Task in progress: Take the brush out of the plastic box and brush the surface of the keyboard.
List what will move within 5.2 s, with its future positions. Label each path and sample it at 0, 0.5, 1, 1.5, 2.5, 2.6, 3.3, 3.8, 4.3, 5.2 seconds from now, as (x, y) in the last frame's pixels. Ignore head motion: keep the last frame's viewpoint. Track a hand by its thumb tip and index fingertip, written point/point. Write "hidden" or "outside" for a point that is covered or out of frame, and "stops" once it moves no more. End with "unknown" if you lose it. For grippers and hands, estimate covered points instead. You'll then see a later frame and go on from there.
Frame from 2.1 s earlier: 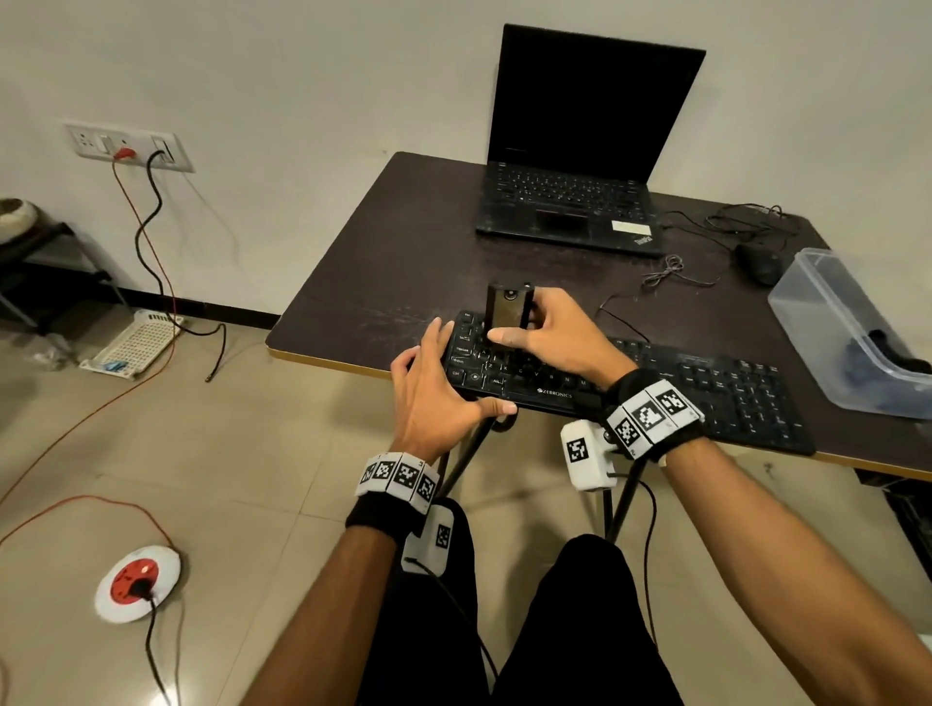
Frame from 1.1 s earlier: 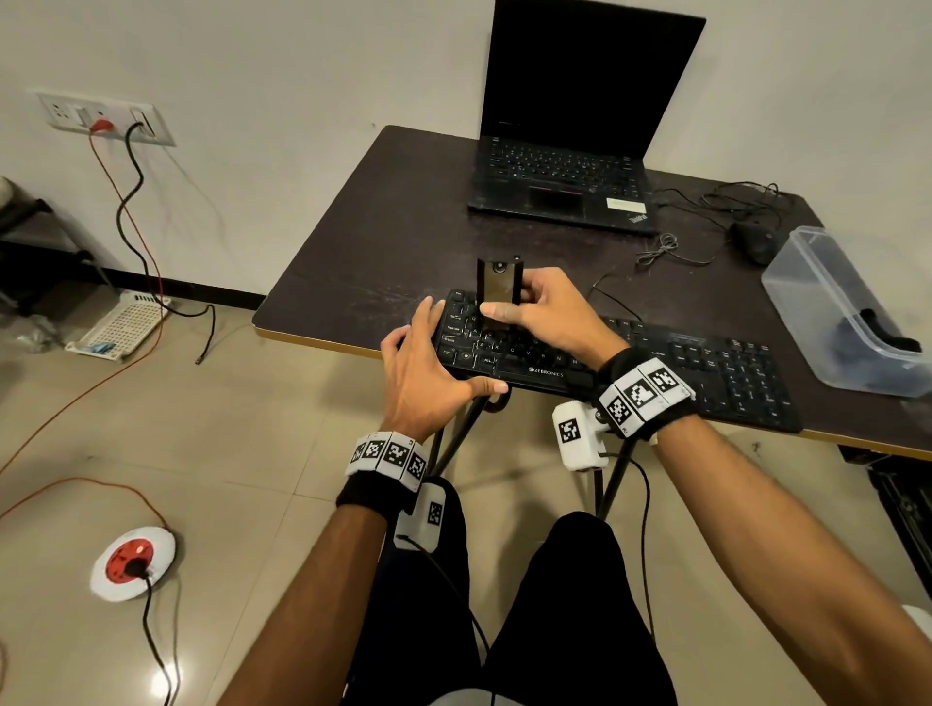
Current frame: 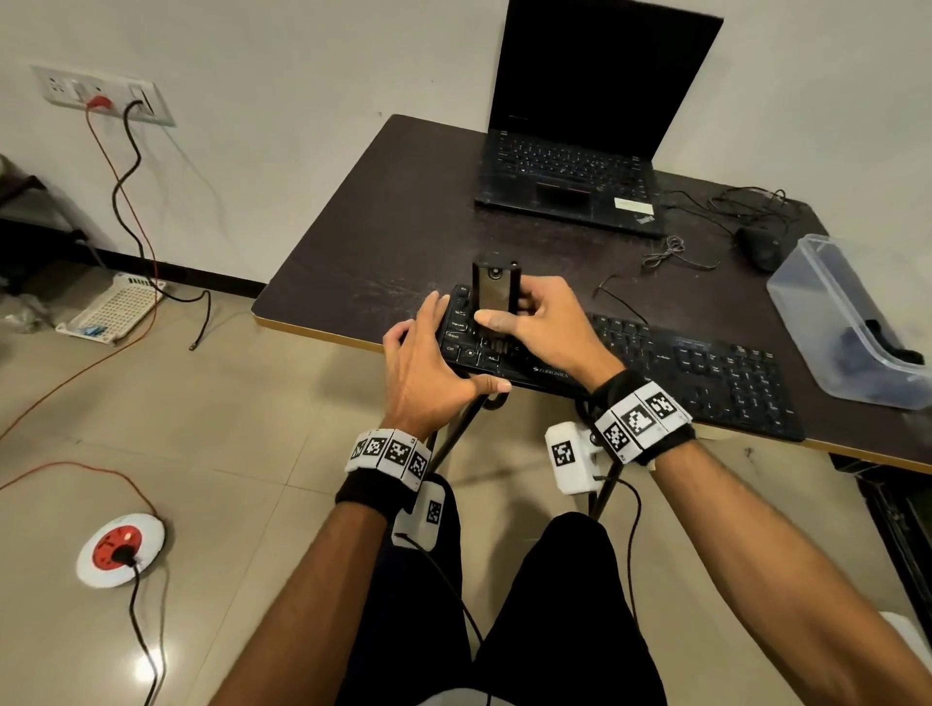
small black rectangular cleaning brush: (495, 297) (506, 299) (511, 311) (499, 293) (477, 297) (487, 286) (474, 282) (461, 294) (470, 278) (459, 306)
right hand: (483, 312)/(484, 300) (492, 320)/(490, 307) (495, 331)/(493, 312) (487, 309)/(486, 294) (466, 317)/(461, 301) (473, 307)/(471, 293) (460, 303)/(458, 291) (450, 312)/(446, 296) (454, 294)/(456, 285) (444, 327)/(442, 306)

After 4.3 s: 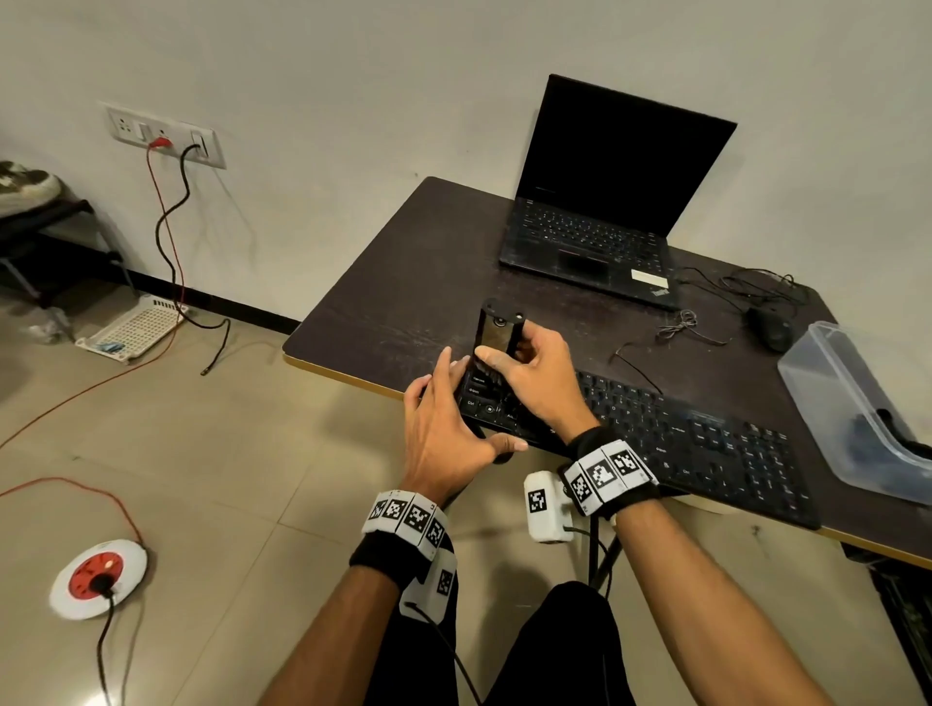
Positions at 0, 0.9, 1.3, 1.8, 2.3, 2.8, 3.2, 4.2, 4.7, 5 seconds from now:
small black rectangular cleaning brush: (497, 338) (484, 363) (476, 375) (491, 376) (504, 369) (528, 364) (515, 377) (522, 390) (529, 386) (540, 390)
left hand: (531, 441)/(442, 349) (517, 438)/(459, 356) (510, 431)/(470, 360) (514, 438)/(455, 352) (527, 439)/(450, 351) stops
right hand: (480, 351)/(483, 344) (469, 383)/(468, 362) (462, 392)/(460, 369) (480, 388)/(479, 366) (491, 384)/(489, 363) (509, 381)/(510, 362) (498, 393)/(497, 365) (506, 402)/(504, 374) (512, 400)/(514, 374) (523, 405)/(523, 384)

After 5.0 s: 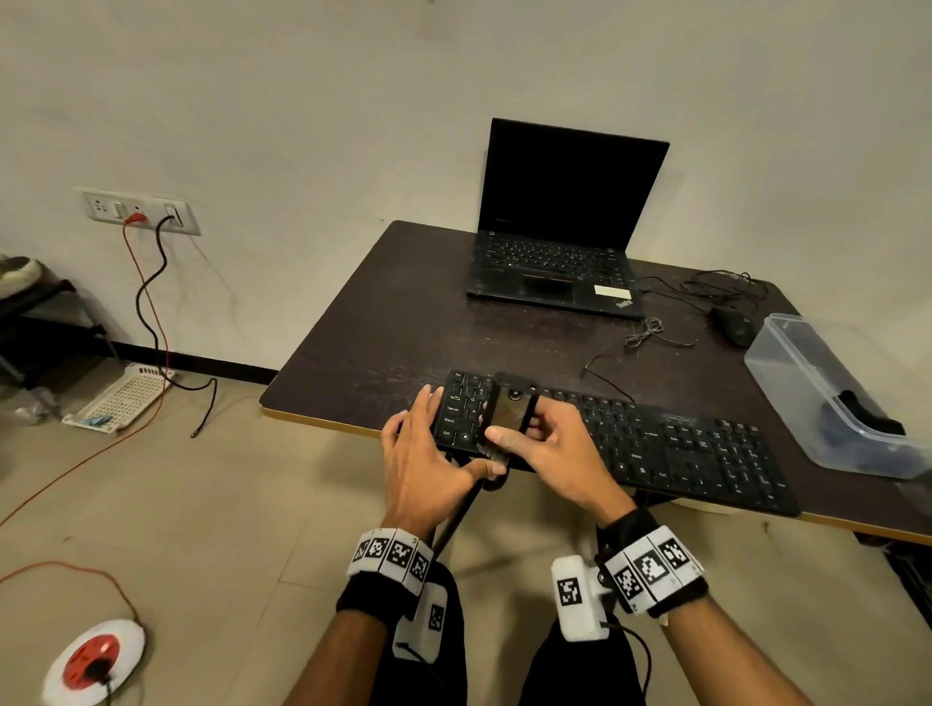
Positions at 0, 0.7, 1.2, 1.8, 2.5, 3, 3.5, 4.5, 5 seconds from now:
small black rectangular cleaning brush: (508, 412) (527, 397) (536, 410) (537, 420) (532, 423) (570, 421) (574, 422) (485, 369) (453, 361)
left hand: (507, 465)/(425, 385) (507, 465)/(425, 387) (506, 466)/(424, 388) (506, 466)/(426, 386) (501, 463)/(423, 386) (503, 465)/(427, 388) (504, 465)/(424, 387) (492, 468)/(455, 352) (488, 465)/(449, 363)
right hand: (494, 429)/(491, 408) (507, 410)/(512, 397) (521, 422)/(522, 407) (519, 431)/(526, 420) (514, 429)/(521, 417) (547, 427)/(560, 429) (550, 435)/(559, 420) (478, 389)/(475, 368) (445, 385)/(437, 365)

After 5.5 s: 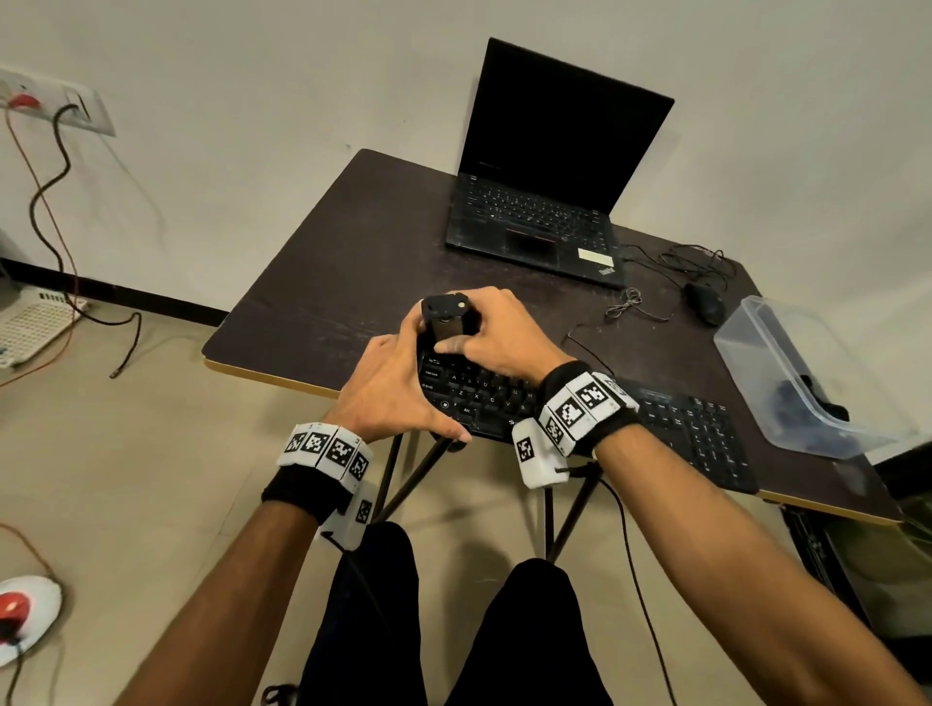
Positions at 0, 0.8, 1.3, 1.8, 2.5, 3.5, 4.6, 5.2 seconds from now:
small black rectangular cleaning brush: (447, 322) (436, 318) (640, 368) (438, 321) (536, 363) (602, 371) (567, 365) (597, 377)
right hand: (438, 347)/(428, 320) (426, 346)/(420, 322) (621, 388)/(621, 365) (427, 349)/(424, 324) (516, 386)/(512, 359) (579, 392)/(578, 363) (547, 388)/(545, 359) (574, 400)/(576, 375)

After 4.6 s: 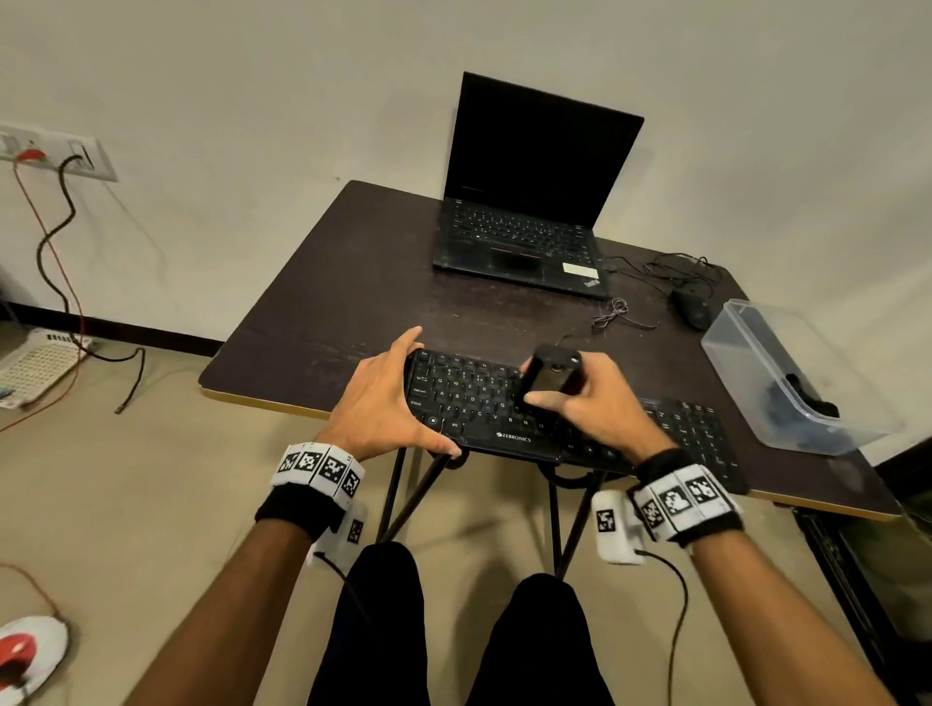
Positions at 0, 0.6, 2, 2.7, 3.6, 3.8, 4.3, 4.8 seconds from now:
small black rectangular cleaning brush: (549, 376) (580, 386) (607, 408) (576, 413) (433, 389) (578, 420) (592, 433) (448, 420)
right hand: (531, 399)/(527, 371) (558, 409)/(559, 385) (590, 434)/(583, 405) (555, 434)/(551, 408) (423, 416)/(424, 394) (556, 444)/(555, 416) (563, 460)/(557, 427) (435, 445)/(430, 412)

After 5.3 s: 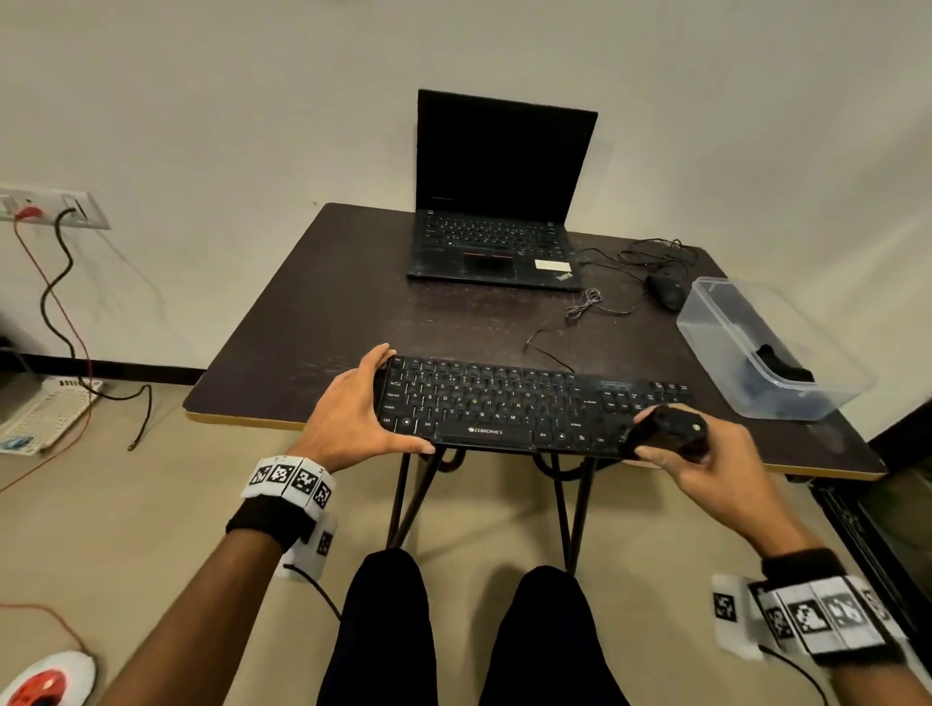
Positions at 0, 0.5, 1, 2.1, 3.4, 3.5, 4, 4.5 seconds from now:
small black rectangular cleaning brush: (667, 432) (564, 428) (682, 435) (709, 436) (703, 397) (651, 395) (681, 380) (615, 361)
left hand: (433, 449)/(387, 347) (551, 460)/(537, 358) (553, 453)/(535, 357) (527, 452)/(519, 360) stops
right hand: (639, 457)/(635, 424) (550, 447)/(546, 416) (654, 456)/(656, 421) (681, 456)/(679, 428) (678, 418)/(676, 392) (631, 411)/(628, 384) (658, 400)/(660, 376) (602, 380)/(605, 355)

